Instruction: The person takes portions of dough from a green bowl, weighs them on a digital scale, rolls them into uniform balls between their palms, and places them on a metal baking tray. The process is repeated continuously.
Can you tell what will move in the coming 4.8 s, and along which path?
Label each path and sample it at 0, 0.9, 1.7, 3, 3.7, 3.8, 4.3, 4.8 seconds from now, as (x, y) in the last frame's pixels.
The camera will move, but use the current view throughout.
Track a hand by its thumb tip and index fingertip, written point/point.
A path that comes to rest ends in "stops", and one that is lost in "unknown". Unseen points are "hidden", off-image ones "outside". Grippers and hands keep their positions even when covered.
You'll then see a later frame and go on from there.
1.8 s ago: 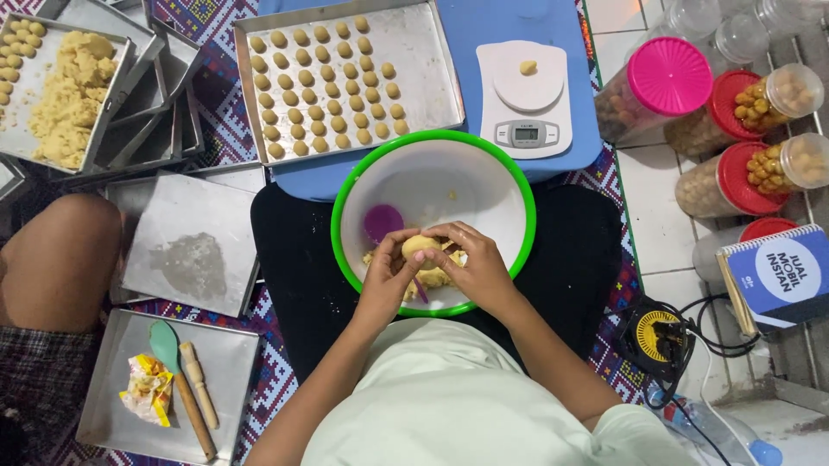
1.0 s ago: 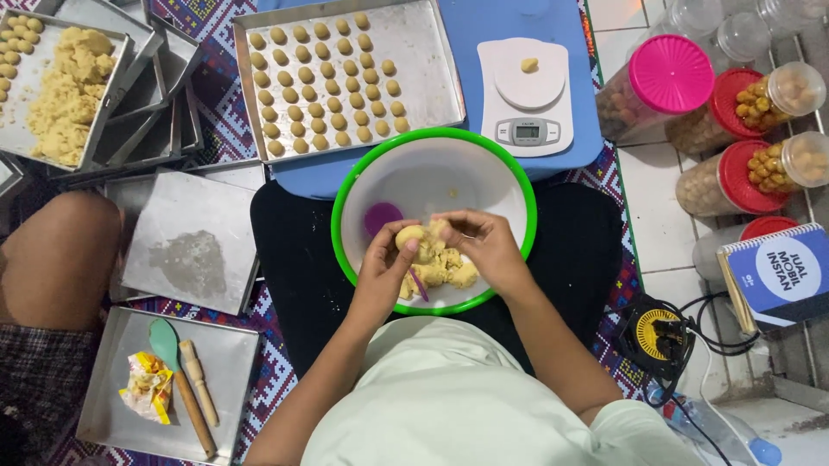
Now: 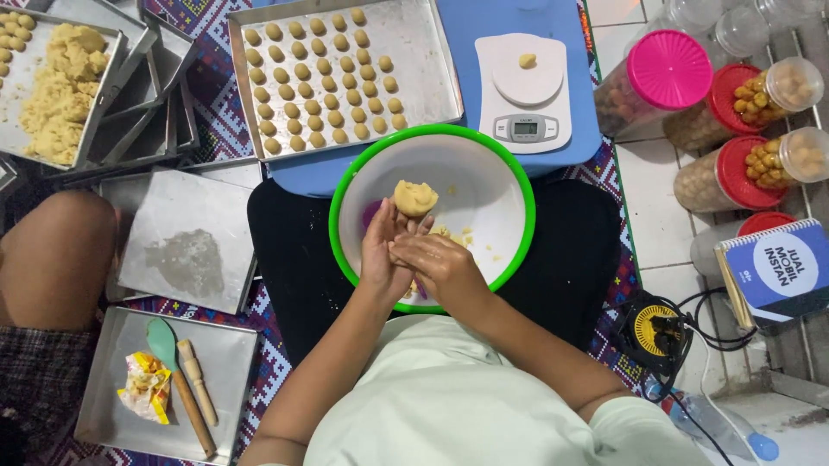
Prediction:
large yellow dough lump: (414, 198) (400, 198) (403, 204) (405, 208) (405, 207) (406, 209) (404, 208) (399, 205)
small yellow dough ball: (402, 249) (395, 252) hidden (389, 265) (395, 261) (396, 263) (391, 262) (386, 260)
left hand: (384, 203)/(405, 188) (398, 205)/(396, 187) (372, 208)/(393, 195) (368, 215)/(394, 198) (367, 216)/(394, 196) (367, 215)/(396, 198) (363, 214)/(391, 199) (381, 214)/(393, 197)
right hand: (400, 261)/(388, 248) (411, 249)/(414, 234) (385, 271)/(369, 245) (393, 267)/(381, 259) (394, 269)/(388, 251) (391, 275)/(389, 253) (389, 274)/(376, 270) (394, 264)/(382, 262)

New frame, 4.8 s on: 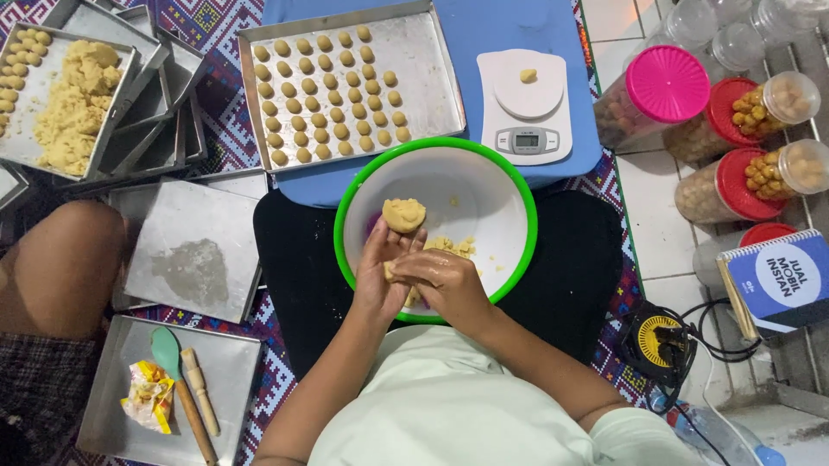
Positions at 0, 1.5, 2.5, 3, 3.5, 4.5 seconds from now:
left hand: (385, 224)/(397, 207) (364, 225)/(396, 212) (374, 223)/(397, 210) (384, 221)/(400, 204) (373, 220)/(387, 203) (368, 223)/(398, 210)
right hand: (398, 273)/(386, 270) (387, 281)/(377, 269) (398, 277)/(385, 272) (400, 278)/(386, 275) (438, 236)/(432, 231) (386, 286)/(380, 268)

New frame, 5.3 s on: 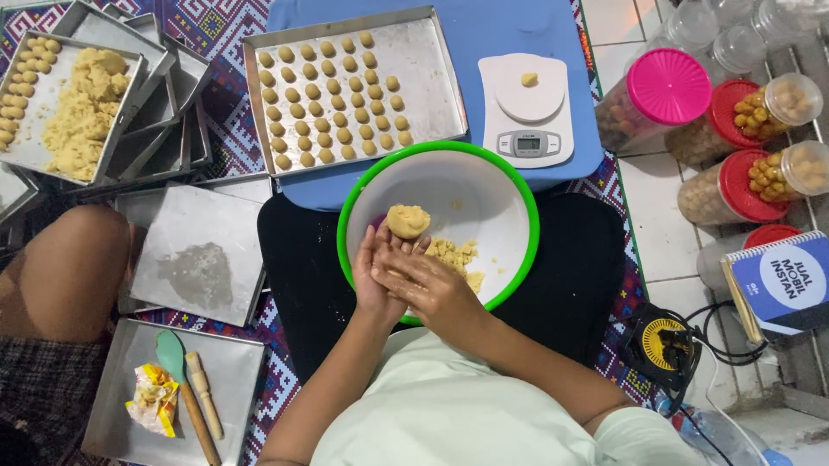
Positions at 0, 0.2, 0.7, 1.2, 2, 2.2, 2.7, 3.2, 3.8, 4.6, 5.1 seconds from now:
left hand: (368, 227)/(397, 211) (370, 230)/(398, 213) (366, 226)/(394, 214) (366, 229)/(396, 213) (356, 232)/(380, 216) (369, 233)/(389, 220) (372, 235)/(386, 228) (371, 236)/(387, 222) (372, 234)/(384, 229) (371, 233)/(388, 219) (398, 236)/(408, 212)
right hand: (386, 289)/(373, 276) (389, 282)/(383, 272) (392, 290)/(380, 285) (396, 284)/(386, 269) (523, 151)/(519, 144) (436, 283)/(433, 275) (417, 303)/(407, 303) (414, 303)/(403, 305) (532, 100)/(530, 88) (549, 95)/(543, 87) (425, 239)/(421, 231)

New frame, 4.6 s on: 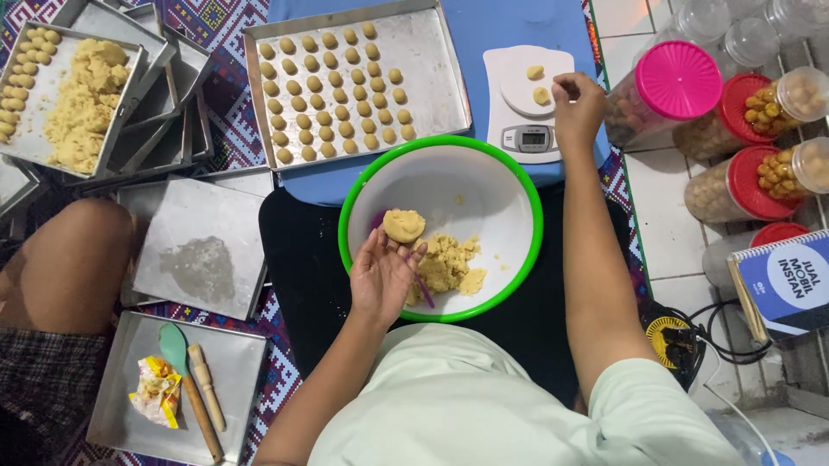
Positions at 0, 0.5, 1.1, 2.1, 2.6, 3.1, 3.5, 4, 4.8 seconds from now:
large yellow dough lump: (403, 225) (416, 235) (411, 234) (411, 233) (411, 234) (418, 234) (413, 233) (409, 234) hidden
left hand: (376, 231)/(393, 217) (404, 234)/(413, 210) (402, 235)/(411, 214) (401, 238)/(409, 212) (399, 237)/(409, 213) (405, 236)/(413, 213) (406, 236)/(412, 212) (403, 234)/(408, 213) (394, 267)/(413, 227)
right hand: (559, 90)/(553, 82) (431, 238)/(427, 230) (420, 255)/(415, 234) (544, 101)/(546, 92) (549, 96)/(549, 90) (444, 224)/(433, 216) (426, 236)/(424, 229) (433, 251)/(420, 233) (531, 100)/(532, 85)

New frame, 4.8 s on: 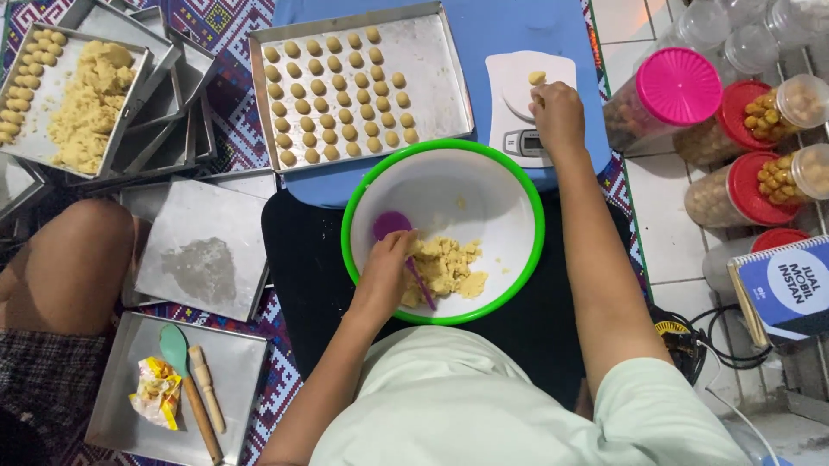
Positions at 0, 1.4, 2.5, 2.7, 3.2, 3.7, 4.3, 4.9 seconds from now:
small yellow dough ball: (536, 98) (397, 280) hidden hidden hidden hidden hidden hidden
left hand: (394, 269)/(414, 230) (368, 223)/(418, 199) (368, 229)/(409, 200) (367, 227)/(407, 200) (371, 227)/(406, 201) (380, 263)/(405, 211) (398, 240)/(449, 229) (409, 230)/(464, 222)
right hand: (532, 104)/(532, 90) (395, 283)/(388, 270) (389, 289)/(384, 279) (393, 291)/(382, 281) (392, 291)/(381, 282) (376, 332)/(354, 257) (368, 330)/(348, 247) (373, 363)/(352, 279)

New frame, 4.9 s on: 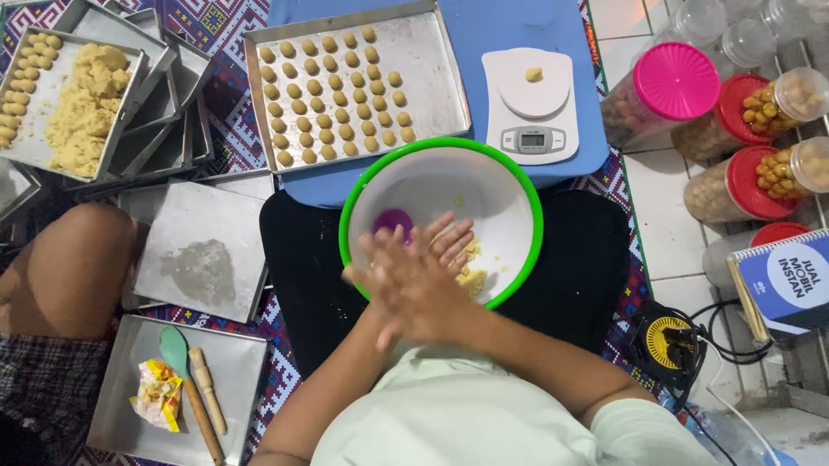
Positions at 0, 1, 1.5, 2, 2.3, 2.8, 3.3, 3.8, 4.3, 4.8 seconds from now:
small yellow dough ball: hidden hidden hidden hidden hidden hidden hidden (401, 256) (417, 191) (426, 60)
left hand: (407, 226)/(463, 217) (415, 216)/(458, 213) (421, 237)/(477, 232) (426, 240)/(482, 243) (407, 230)/(465, 225) (420, 241)/(472, 233) (407, 272)/(431, 231) (376, 217)/(428, 196) (393, 235)/(441, 216) (405, 253)/(442, 233)
right hand: (373, 359)/(350, 275) (378, 292)/(362, 217) (379, 298)/(363, 209) (361, 319)/(339, 227) (370, 337)/(340, 258) (371, 320)/(347, 234) (366, 326)/(333, 243) (407, 268)/(402, 241) (422, 203)/(415, 195) (433, 72)/(416, 55)

